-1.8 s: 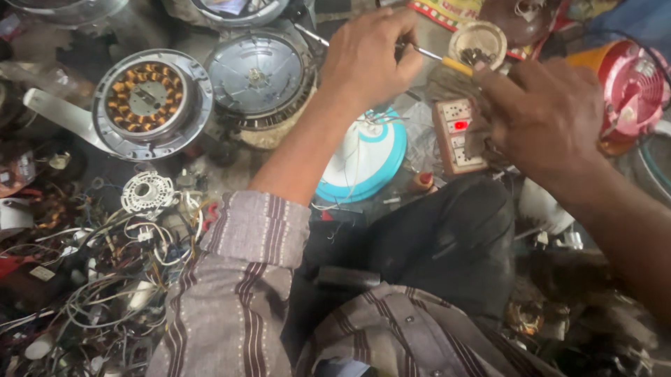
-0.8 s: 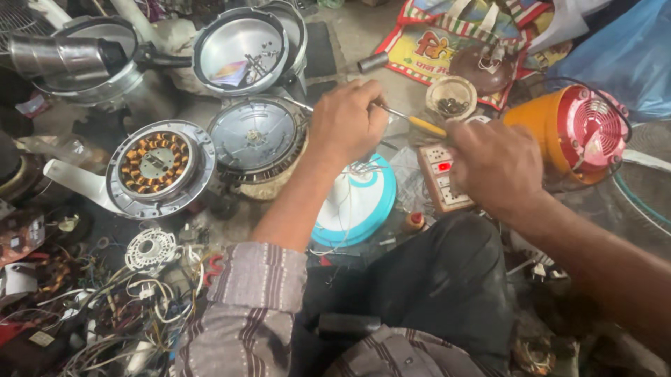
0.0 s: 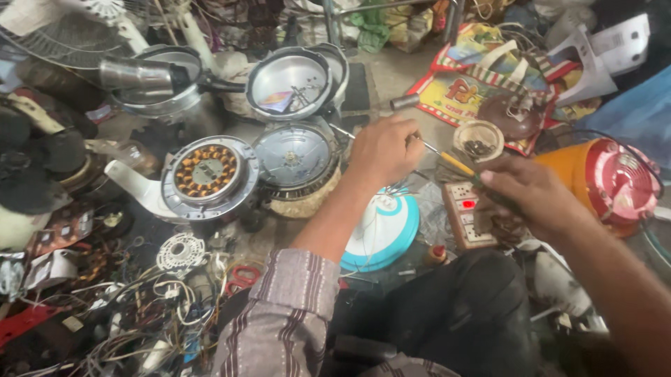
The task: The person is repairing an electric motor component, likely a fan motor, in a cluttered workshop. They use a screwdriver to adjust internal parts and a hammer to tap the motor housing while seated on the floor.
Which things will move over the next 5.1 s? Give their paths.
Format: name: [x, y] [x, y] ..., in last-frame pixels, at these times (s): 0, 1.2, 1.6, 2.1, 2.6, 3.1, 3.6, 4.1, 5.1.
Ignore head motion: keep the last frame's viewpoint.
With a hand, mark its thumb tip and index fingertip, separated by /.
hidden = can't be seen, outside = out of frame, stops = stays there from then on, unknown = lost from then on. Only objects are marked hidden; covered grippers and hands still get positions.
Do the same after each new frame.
right hand: [485, 178]/[484, 167] [474, 185]/[461, 169] [475, 188]/[468, 185] [484, 181]/[484, 179] [489, 194]/[481, 193] [482, 190]/[487, 204] [473, 188]/[478, 186] [487, 196]/[490, 176] [481, 194]/[487, 185]

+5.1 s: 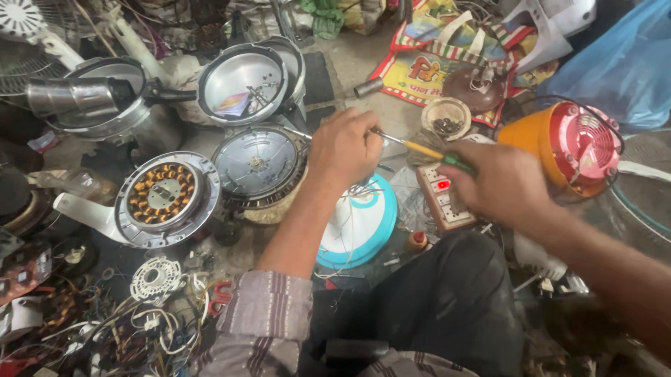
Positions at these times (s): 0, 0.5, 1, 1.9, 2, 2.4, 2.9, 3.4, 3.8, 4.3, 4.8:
green and yellow screwdriver: [435, 155] [436, 158] [443, 155] [445, 154] [444, 153] [447, 153] [445, 151] [442, 151] [445, 149] [444, 151] [445, 145]
fan motor on blue and white stand: [355, 190] [355, 192] [359, 193] [366, 193] [362, 196] [365, 197] [363, 195] [363, 194] [364, 194] [363, 193] [367, 178]
left hand: [373, 133]/[375, 132] [373, 134]/[377, 132] [372, 134]/[374, 133] [375, 135]/[377, 133] [375, 135]/[377, 134] [374, 135]/[375, 129] [371, 130]/[367, 117] [369, 130]/[367, 117] [370, 131]/[366, 118] [372, 132]/[371, 124] [379, 132]/[376, 132]
right hand: [448, 173]/[453, 163] [447, 174]/[447, 161] [506, 147]/[488, 144] [496, 160]/[492, 151] [492, 165]/[504, 146] [490, 162]/[501, 147] [481, 166]/[495, 152] [494, 154]/[489, 147] [500, 150]/[495, 140] [484, 155]/[491, 140] [489, 161]/[487, 144]

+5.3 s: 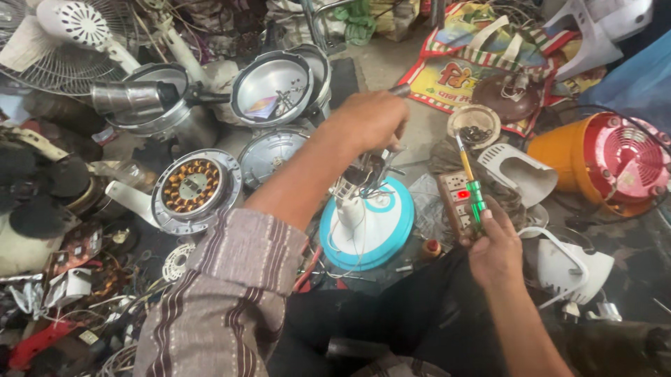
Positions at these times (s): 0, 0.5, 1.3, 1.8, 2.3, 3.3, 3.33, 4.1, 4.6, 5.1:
green and yellow screwdriver: [471, 180] [443, 214] [464, 224] [424, 236] [414, 205] [413, 201] [412, 201] [427, 192] [428, 192] [416, 208]
fan motor on blue and white stand: [363, 178] [345, 168] [345, 168] [345, 168] [350, 162] [355, 167] [355, 168] [351, 169] [347, 171] [346, 177]
left hand: [393, 149]/[393, 136] [453, 178]/[445, 162] [281, 235]/[278, 233] [344, 206]/[328, 167] [354, 184]/[340, 128] [358, 193]/[339, 131] [358, 193]/[340, 132] [362, 194]/[347, 132] [365, 195]/[346, 134] [355, 197]/[342, 140]
right hand: [488, 214]/[484, 197] [453, 231]/[449, 212] [492, 259]/[480, 237] [446, 255]/[441, 238] [431, 220]/[429, 204] [433, 203]/[425, 205] [434, 201]/[427, 206] [475, 184]/[475, 180] [458, 199]/[465, 190] [434, 223]/[433, 206]

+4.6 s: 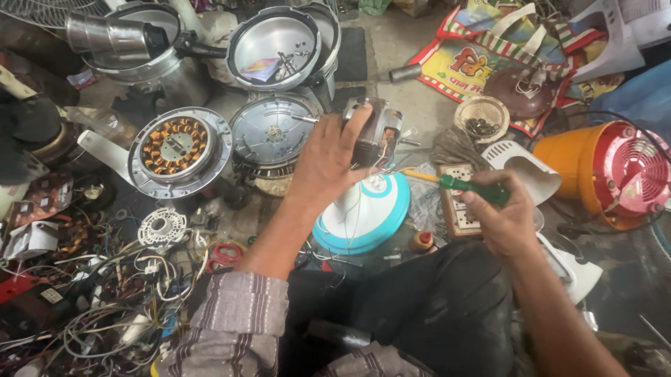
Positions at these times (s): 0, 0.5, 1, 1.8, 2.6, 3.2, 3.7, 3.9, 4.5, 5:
green and yellow screwdriver: [440, 180] [426, 196] [427, 198] [415, 204] [421, 213] [239, 221] [370, 272] [428, 266] [425, 202] [427, 203]
fan motor on blue and white stand: [370, 149] [369, 156] [371, 154] [356, 158] [331, 152] [371, 150] [371, 150] [371, 150] [370, 155] [370, 156]
left hand: [375, 175]/[367, 106] [364, 177]/[362, 112] [366, 171]/[361, 103] [362, 165]/[358, 102] [322, 150]/[337, 81] [303, 50]/[301, 43] [221, 52]/[217, 41] [333, 175]/[343, 147] [367, 173]/[366, 116] [369, 178]/[370, 114]
right hand: [473, 191]/[480, 182] [444, 214]/[444, 196] [433, 205]/[442, 192] [427, 206]/[422, 213] [415, 224]/[435, 211] [256, 247]/[237, 220] [355, 298]/[355, 269] [426, 287]/[429, 255] [435, 222]/[438, 199] [438, 221]/[438, 198]

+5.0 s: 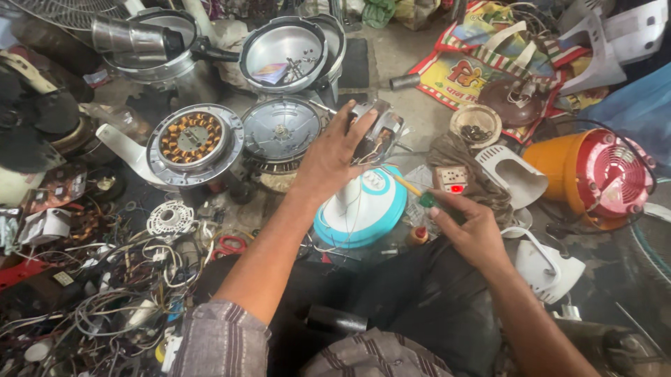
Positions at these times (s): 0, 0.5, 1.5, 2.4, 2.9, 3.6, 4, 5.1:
green and yellow screwdriver: [423, 197] [422, 192] [427, 181] [428, 179] [431, 175] [425, 186] [424, 186] [411, 194]
left hand: [370, 172]/[372, 111] [369, 172]/[372, 112] [366, 166]/[369, 107] [360, 161]/[371, 106] [360, 163]/[369, 106] [361, 161]/[370, 106] [360, 168]/[372, 112] [356, 164]/[367, 112]
right hand: [433, 213]/[432, 193] [441, 199]/[432, 202] [463, 178]/[448, 185] [470, 175]/[459, 185] [464, 187]/[474, 177] [436, 197]/[438, 200] [436, 197]/[438, 180] [420, 195]/[414, 211]

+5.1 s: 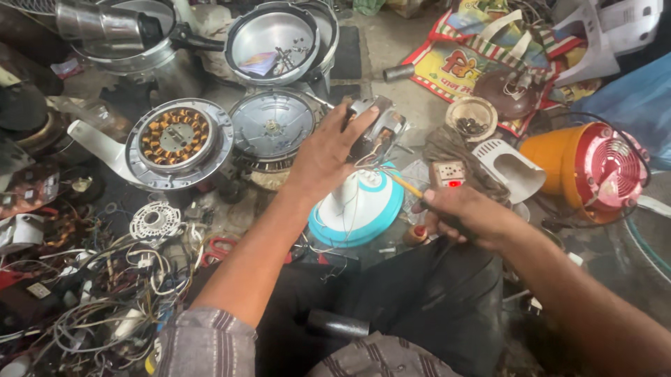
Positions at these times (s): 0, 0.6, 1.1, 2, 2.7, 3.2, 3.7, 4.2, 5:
green and yellow screwdriver: [418, 194] [419, 187] [428, 192] [424, 194] [425, 196] [419, 202] [427, 194] [422, 196] [431, 190]
right hand: [429, 195]/[421, 211] [435, 208]/[431, 191] [432, 203]/[442, 194] [436, 199]/[426, 195] [425, 211]/[438, 202] [422, 219]/[437, 206] [430, 212]/[440, 199] [435, 198]/[433, 215] [436, 204]/[443, 186]

